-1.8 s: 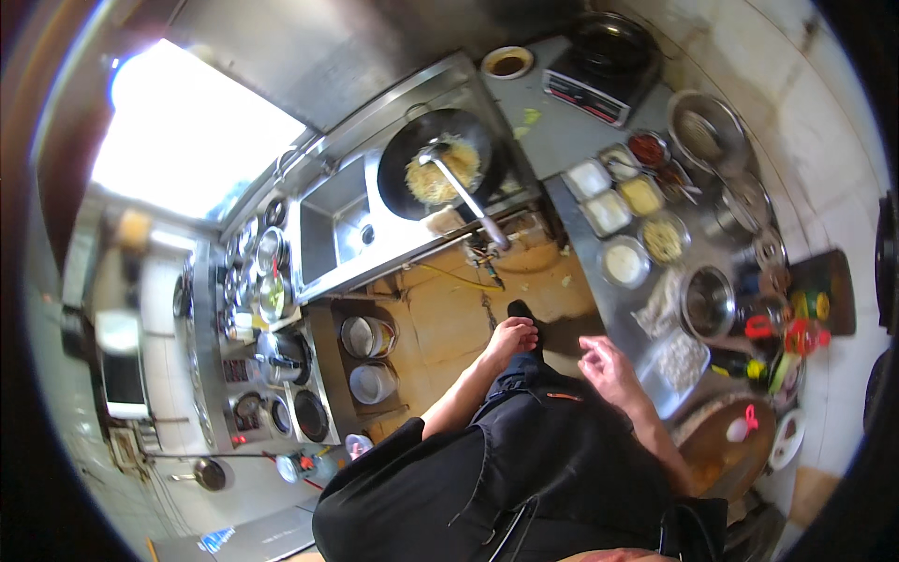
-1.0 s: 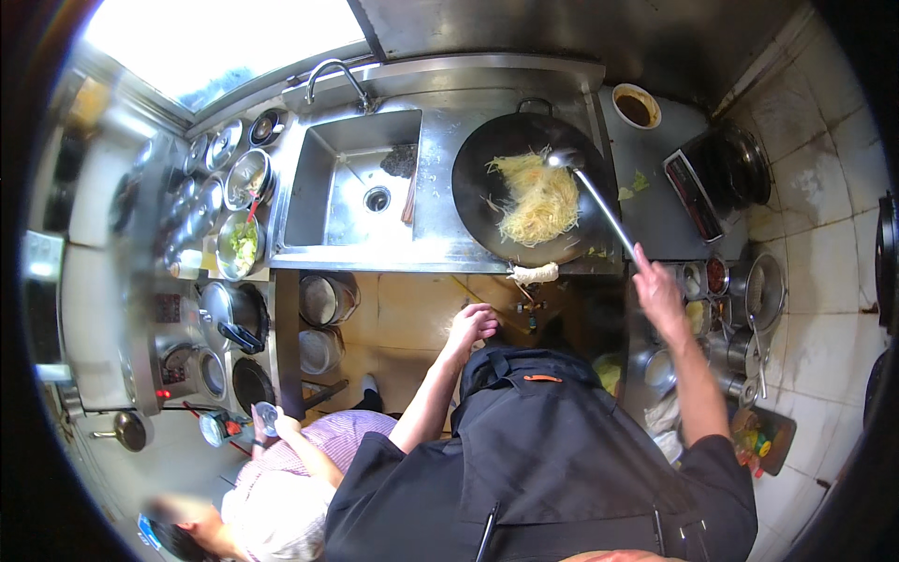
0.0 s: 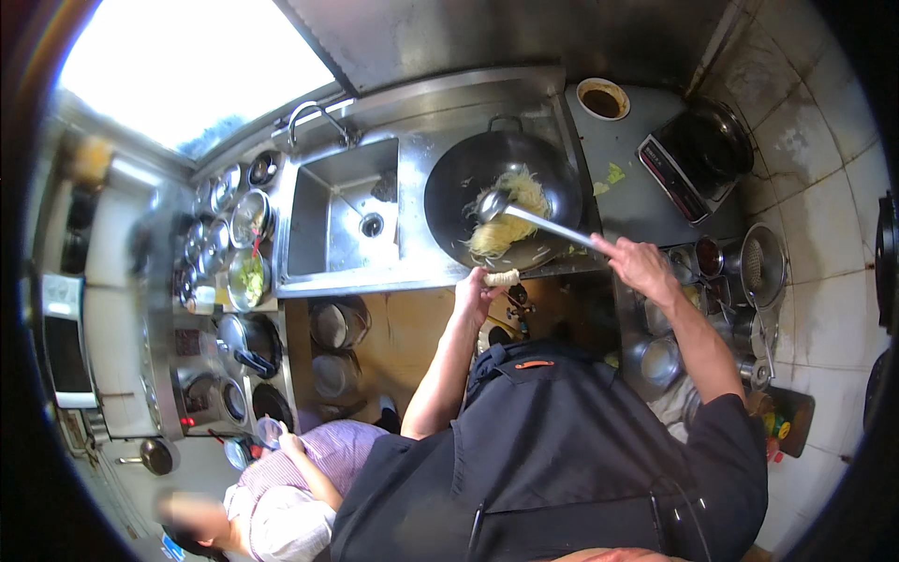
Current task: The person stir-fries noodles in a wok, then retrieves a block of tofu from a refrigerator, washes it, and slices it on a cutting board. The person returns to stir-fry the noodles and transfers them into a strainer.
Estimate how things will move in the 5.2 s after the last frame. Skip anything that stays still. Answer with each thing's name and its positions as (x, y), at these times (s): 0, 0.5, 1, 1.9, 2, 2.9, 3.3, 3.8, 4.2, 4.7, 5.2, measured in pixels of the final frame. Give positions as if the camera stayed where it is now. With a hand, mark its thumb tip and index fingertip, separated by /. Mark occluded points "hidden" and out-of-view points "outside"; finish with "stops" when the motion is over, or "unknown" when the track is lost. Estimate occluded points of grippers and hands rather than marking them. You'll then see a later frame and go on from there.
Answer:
long steel ladle: (541, 223) (531, 255) (543, 222) (518, 224) (519, 231) (534, 212) (563, 212) (546, 234) (543, 250) (544, 233) (568, 223)
left hand: (485, 266)/(491, 268) (490, 266)/(496, 270) (495, 271)/(498, 278) (485, 265)/(492, 272) (484, 264)/(492, 272) (487, 267)/(493, 273) (487, 267)/(493, 273) (495, 270)/(498, 275) (485, 267)/(488, 265) (485, 271)/(491, 271) (515, 308)/(518, 309)
right hand: (605, 265)/(591, 238) (599, 312)/(590, 274) (588, 303)/(581, 268) (559, 278)/(556, 244) (582, 277)/(567, 246) (565, 273)/(565, 236) (608, 279)/(602, 245) (585, 313)/(583, 274) (581, 319)/(571, 278) (571, 319)/(569, 277) (589, 310)/(601, 271)

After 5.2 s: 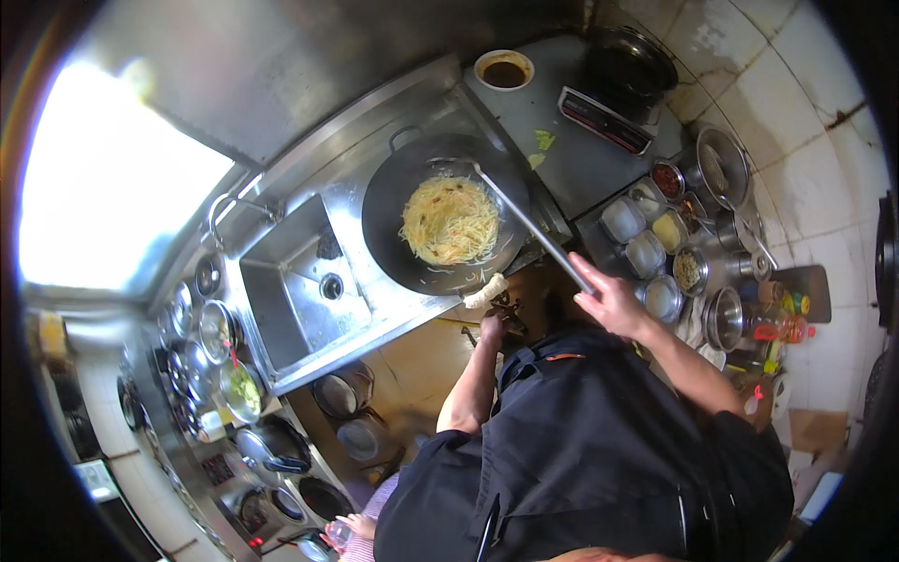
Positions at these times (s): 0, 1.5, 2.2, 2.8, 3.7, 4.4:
long steel ladle: (523, 218) (521, 223) (516, 221) (484, 231) (527, 214) (486, 223)
left hand: (502, 308)/(505, 307) (496, 336)/(496, 279) (485, 386)/(490, 383) (453, 345)/(447, 347) (578, 559)/(645, 511) (485, 337)/(482, 334)
right hand: (578, 292)/(575, 249) (617, 280)/(592, 247) (598, 274)/(581, 240) (554, 282)/(541, 249) (630, 275)/(606, 239) (570, 243)/(540, 222)

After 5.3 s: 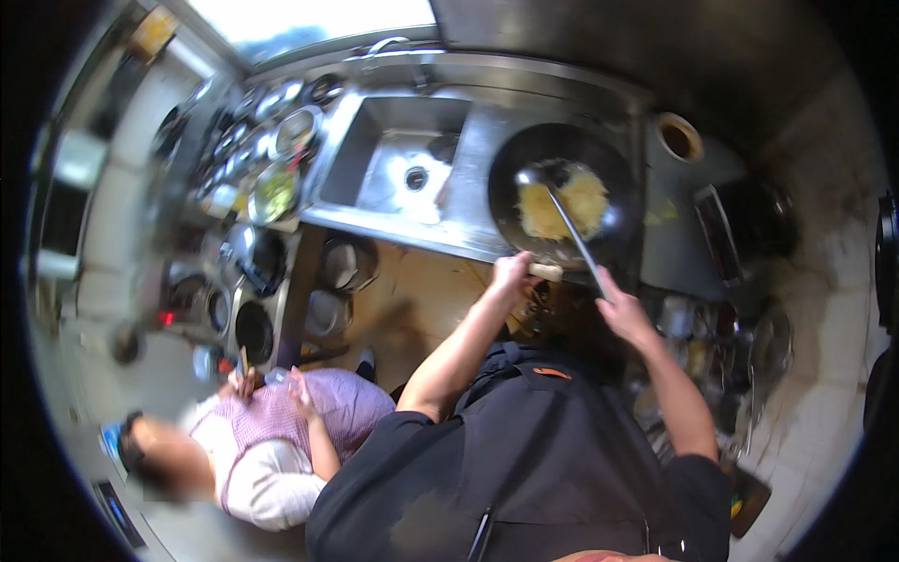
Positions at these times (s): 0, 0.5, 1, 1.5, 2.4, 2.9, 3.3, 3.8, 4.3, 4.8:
long steel ladle: (569, 228) (593, 266) (590, 241) (630, 224) (602, 245) (601, 228) (615, 248) (614, 234) (610, 225) (596, 240)
right hand: (609, 299)/(607, 266) (643, 323)/(643, 291) (611, 324)/(616, 289) (603, 287)/(620, 259) (637, 328)/(638, 293) (642, 286)/(631, 258) (642, 338)/(642, 301) (611, 328)/(616, 291) (610, 311)/(620, 278) (620, 338)/(624, 293)

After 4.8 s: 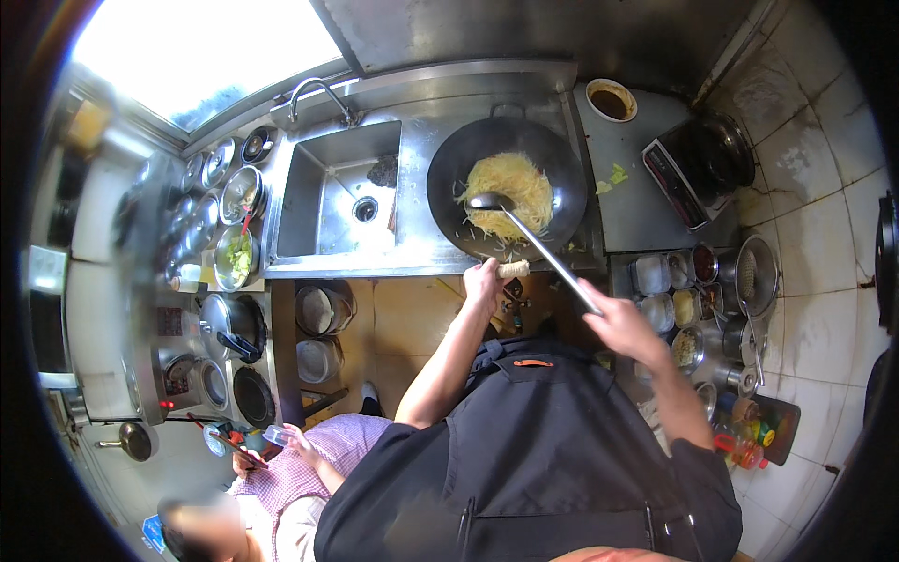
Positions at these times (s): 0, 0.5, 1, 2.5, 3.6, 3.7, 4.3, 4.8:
long steel ladle: (534, 242) (561, 285) (516, 225) (549, 259) stops
black wok with noodles: (506, 190) (506, 188) (510, 188) (534, 228) stops
steel cleaver: hidden hidden hidden (654, 536) (654, 557) (647, 557) (659, 557) (648, 558)
brown tofu slab: hidden hidden hidden (651, 538) (656, 515) stops
brown tofu slab: hidden hidden hidden (651, 540) (656, 518) stops
brown tofu slab: hidden hidden hidden (651, 541) (656, 520) stops
left hand: (498, 260)/(499, 265) (495, 258)/(496, 263) (482, 267)/(492, 278) (636, 529)/(658, 527) (643, 508)/(664, 503) (642, 509)/(663, 505) (646, 508)/(666, 503) (637, 384)/(638, 378)
right hand: (596, 320)/(589, 275) (611, 348)/(607, 310) (552, 299)/(548, 264) (625, 548)/(630, 549) outside outside outside outside

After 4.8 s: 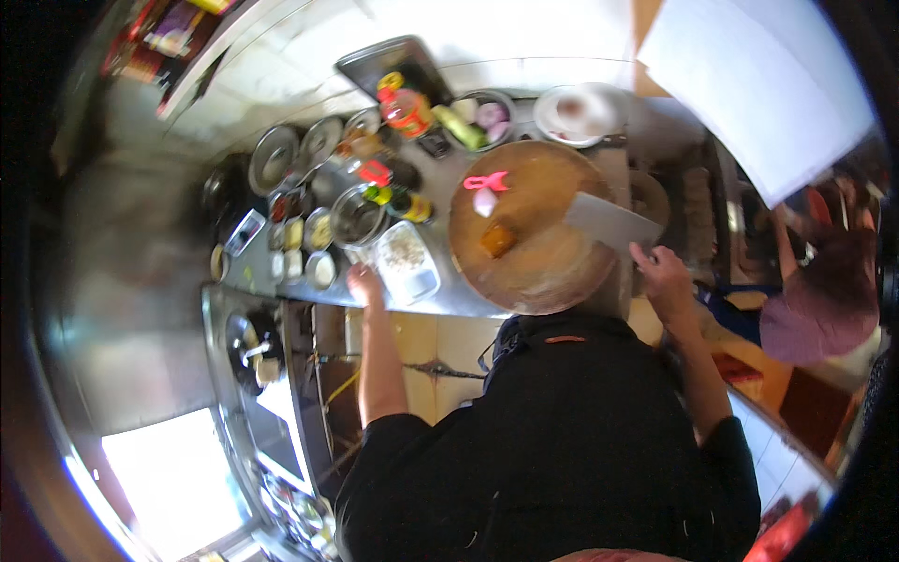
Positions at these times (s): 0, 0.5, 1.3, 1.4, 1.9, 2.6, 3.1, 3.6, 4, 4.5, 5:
steel cleaver: (614, 226) (596, 240) (409, 254) (426, 270) (595, 255) (601, 269) (584, 295) (572, 289) (598, 266) (644, 225) (594, 247)
brown tofu slab: (497, 239) (497, 239) (497, 239) (497, 239) (497, 239) (557, 274) (552, 276) (556, 280) (521, 290) (494, 288) (494, 288)
brown tofu slab: (497, 242) (497, 242) (497, 242) (497, 242) (497, 242) (497, 242) (497, 242) (497, 242) (497, 242) (497, 237) (563, 270)
off-white cleaning cloth: (360, 264) (362, 259) (391, 300) (422, 304) (351, 271) (354, 280) stops
left hand: (364, 267)/(363, 264) (358, 246)/(357, 249) (413, 288)/(400, 275) (435, 286)/(422, 279) (367, 260)/(354, 259) (550, 285)/(558, 267) (556, 309)/(552, 267) (561, 314)/(554, 269) (525, 293)/(523, 277) (501, 252)/(491, 233) (553, 295)/(559, 269)
right hand: (651, 267)/(637, 243) (631, 287)/(617, 264) (448, 293)/(455, 299) (461, 301)/(469, 306) (616, 291)/(620, 303) (608, 294)/(615, 297) (598, 319)/(609, 324) (589, 316)/(601, 310) (621, 303)/(634, 303) (662, 256)/(670, 263) (600, 273)/(608, 283)

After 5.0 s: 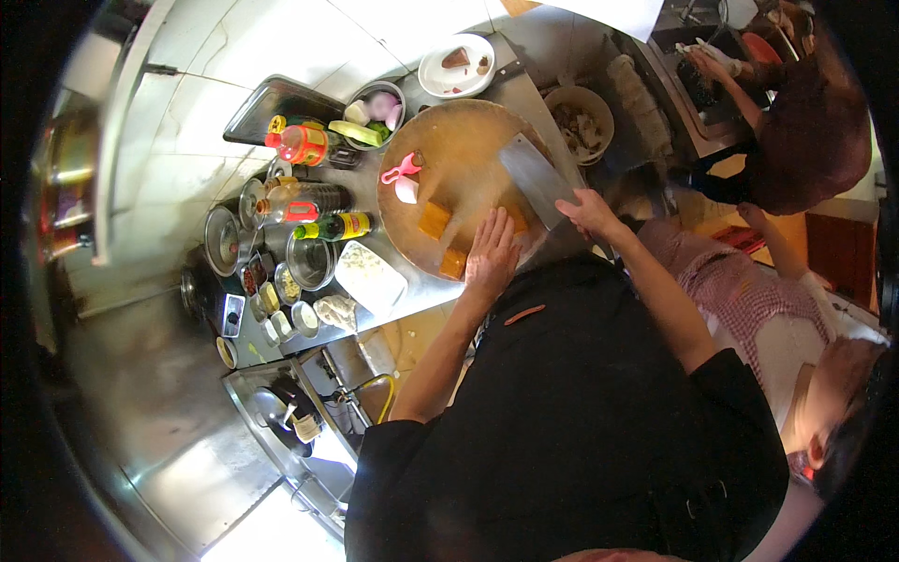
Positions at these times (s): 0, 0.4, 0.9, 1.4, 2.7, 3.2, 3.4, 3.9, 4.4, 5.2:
steel cleaver: (538, 180) (549, 222) (515, 214) (575, 234) (546, 215) (513, 211) (567, 247) (530, 208) (523, 218) (506, 223)
brown tofu slab: (513, 218) (511, 221) (508, 218) (511, 220) (452, 261) stops
brown tofu slab: (434, 221) (434, 221) (434, 221) (434, 221) (501, 224) (498, 222) (497, 222) (502, 233) (495, 237) (493, 237)
left hand: (517, 245)/(510, 218) (520, 256)/(508, 219) (533, 264)/(507, 218) (525, 249)/(510, 216) (522, 242)/(508, 207) unknown
right hand: (556, 203)/(569, 209) (574, 246)/(583, 244) (537, 247)/(555, 245) (603, 243)/(609, 237) (569, 237)/(585, 238) (539, 245)/(554, 241) (595, 260)/(605, 254) (573, 232)/(575, 227) (575, 238)/(569, 231) (560, 239)/(555, 230)

